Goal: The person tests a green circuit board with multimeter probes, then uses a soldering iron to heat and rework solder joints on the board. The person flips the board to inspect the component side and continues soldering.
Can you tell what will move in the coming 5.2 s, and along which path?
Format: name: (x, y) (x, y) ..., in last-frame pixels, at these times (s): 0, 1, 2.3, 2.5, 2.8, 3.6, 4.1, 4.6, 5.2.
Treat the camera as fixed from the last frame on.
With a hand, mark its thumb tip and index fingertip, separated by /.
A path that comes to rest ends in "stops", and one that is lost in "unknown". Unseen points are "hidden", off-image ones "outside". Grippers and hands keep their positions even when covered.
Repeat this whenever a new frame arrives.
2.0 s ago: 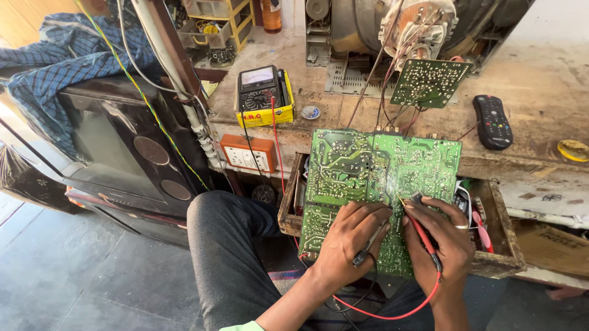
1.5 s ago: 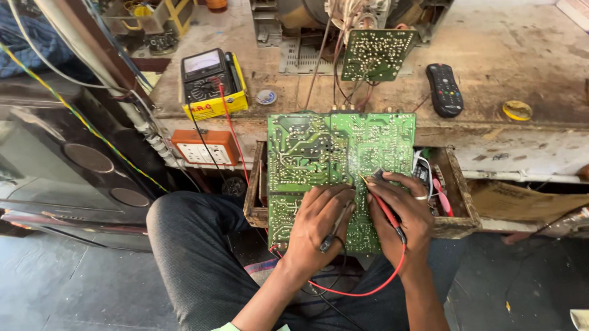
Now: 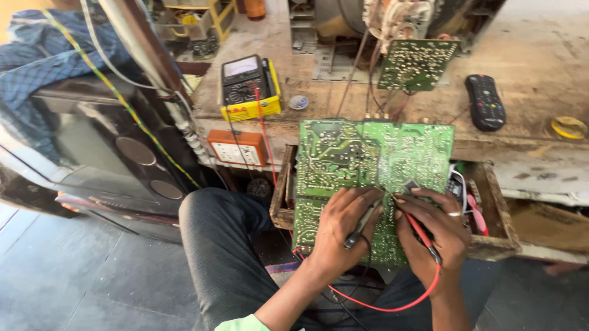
red multimeter probe with lead: (420, 232) (422, 228) (428, 239) stops
right hand: (400, 211)/(400, 196) (403, 210)/(405, 199) (407, 218)/(412, 209) stops

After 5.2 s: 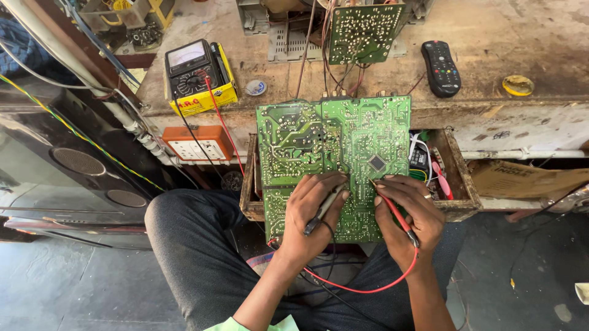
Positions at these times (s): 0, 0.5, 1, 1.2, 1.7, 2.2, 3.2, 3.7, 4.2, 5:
red multimeter probe with lead: (396, 212) (398, 213) (396, 213) (396, 212) (396, 210) (396, 203) (384, 202) (381, 196) (388, 197) (407, 211)
left hand: (346, 194)/(342, 178) (346, 189)/(346, 172) (345, 189)/(346, 173) (344, 187)/(344, 172) (348, 192)/(346, 176) (352, 199)/(354, 185) (353, 201)/(354, 186) (351, 204)/(353, 186) (349, 201)/(351, 186) (350, 196)/(351, 182)
right hand: (377, 196)/(379, 186) (380, 197)/(382, 186) (377, 195)/(379, 185) (378, 194)/(380, 185) (377, 194)/(381, 184) (380, 192)/(385, 179) (372, 194)/(369, 177) (373, 191)/(371, 176) (377, 192)/(382, 177) (387, 196)/(387, 188)

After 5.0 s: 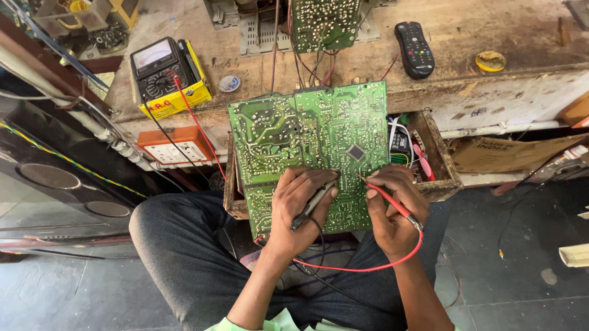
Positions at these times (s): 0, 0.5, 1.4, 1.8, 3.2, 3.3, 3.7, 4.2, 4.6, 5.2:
black multimeter probe with lead: (311, 205) (310, 203) (308, 202) (309, 200) (310, 199) (311, 202) (315, 204) (314, 205) (311, 208) (310, 226)
left hand: (333, 191)/(333, 177) (333, 189)/(332, 174) (331, 187)/(330, 172) (332, 186)/(330, 172) (327, 181)/(326, 164) (327, 181)/(327, 164) (326, 186)/(326, 166) (325, 185)/(325, 166) (322, 187)/(323, 166) (328, 205)/(327, 190)

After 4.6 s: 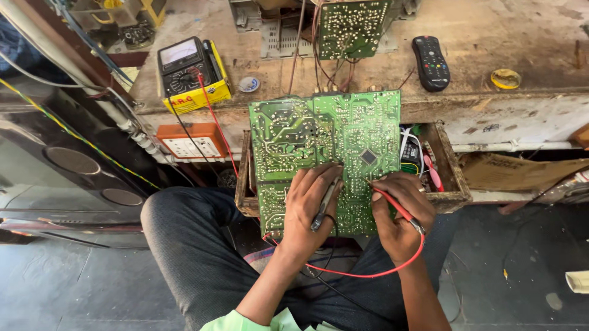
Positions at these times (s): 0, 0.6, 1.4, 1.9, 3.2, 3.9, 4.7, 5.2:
red multimeter probe with lead: (398, 206) (411, 206) (425, 286) (405, 310) (493, 311) (559, 55) (544, 64) (482, 218)
black multimeter probe with lead: (324, 206) (323, 223) hidden hidden hidden (269, 274) (251, 245) (222, 258)
left hand: (336, 187)/(339, 167) (341, 204)/(342, 189) (319, 318)/(347, 304) (290, 284)/(293, 270) (222, 249)/(222, 239) (163, 210)/(161, 202) (184, 219)/(183, 214) (108, 238)/(109, 232)
right hand: (377, 190)/(376, 182) (392, 192)/(395, 185) (435, 267)/(435, 257) (437, 249)/(437, 238) (459, 306)/(470, 299) (556, 39)/(548, 56) (551, 50)/(556, 53) (493, 225)/(495, 214)

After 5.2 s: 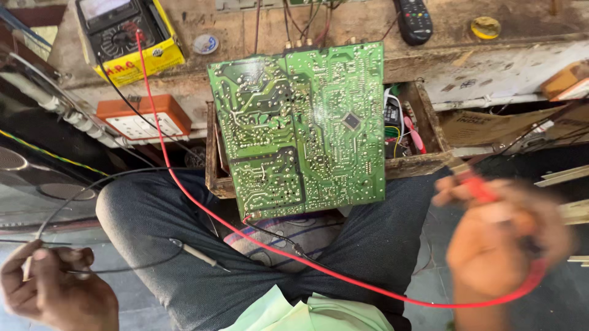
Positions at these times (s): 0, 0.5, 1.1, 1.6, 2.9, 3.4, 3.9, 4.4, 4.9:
red multimeter probe with lead: (483, 193) (384, 181) (381, 182) (378, 182) (362, 168) (358, 169) (408, 132) (411, 132) (405, 127)
black multimeter probe with lead: (199, 255) hidden hidden hidden (173, 320) (173, 318) hidden hidden hidden
left hand: (46, 255)/(44, 248) (139, 229)/(138, 224) stops
right hand: (498, 202)/(499, 189) (380, 180)/(381, 170) (377, 181)/(380, 169) (374, 182)/(378, 171) (358, 172)/(361, 159) (355, 173)/(356, 160) (412, 136)/(415, 125) (414, 133)/(417, 124) (402, 133)/(409, 118)

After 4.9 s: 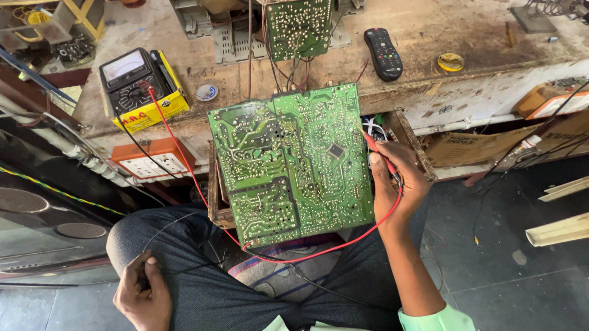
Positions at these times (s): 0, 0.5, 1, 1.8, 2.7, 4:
red multimeter probe with lead: (378, 151) (374, 153) (374, 155) (373, 170) (351, 163) (362, 162)
right hand: (374, 156)/(379, 143) (366, 158)/(371, 144) (369, 158)/(373, 145) (371, 175)/(376, 162) (347, 165)/(352, 153) (360, 162)/(364, 154)

